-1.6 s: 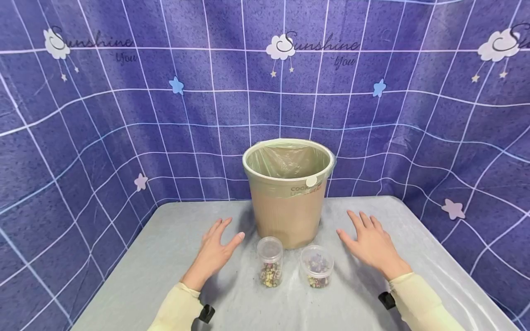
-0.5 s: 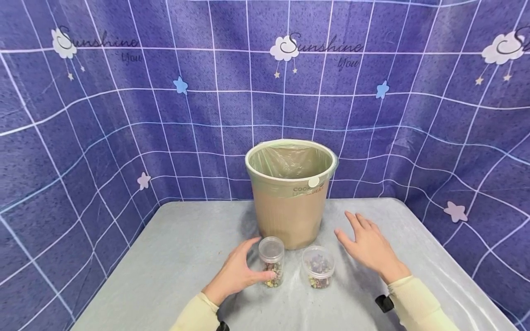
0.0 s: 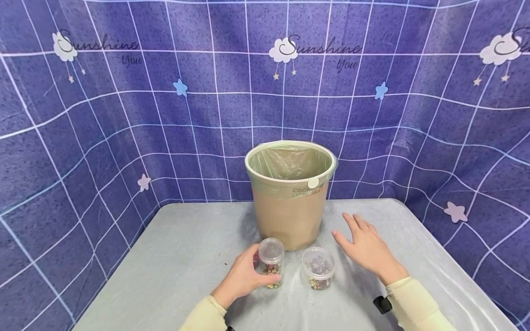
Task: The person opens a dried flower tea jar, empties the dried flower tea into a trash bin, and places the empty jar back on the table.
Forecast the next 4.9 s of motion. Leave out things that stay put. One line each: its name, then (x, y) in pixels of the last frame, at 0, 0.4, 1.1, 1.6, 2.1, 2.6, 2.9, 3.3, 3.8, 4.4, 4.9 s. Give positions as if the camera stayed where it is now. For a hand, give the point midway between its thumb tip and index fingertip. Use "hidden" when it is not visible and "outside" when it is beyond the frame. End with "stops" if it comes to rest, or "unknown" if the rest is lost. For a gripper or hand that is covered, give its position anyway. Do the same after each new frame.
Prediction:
tall clear plastic jar of dried flower tea: (271, 266) (270, 266) (272, 265) (273, 265) (272, 242) (275, 230) (277, 225) (280, 225) (283, 226) (286, 229) (287, 231)
clear plastic screw lid: (271, 248) (271, 248) (273, 249) (274, 247) (275, 226) (282, 217) (285, 214) (292, 217) (300, 219) (304, 223) (305, 225)
left hand: (269, 263) (272, 264) (276, 270) (275, 270) (274, 249) (275, 240) (273, 236) (274, 233) (274, 234) (276, 238) (276, 238)

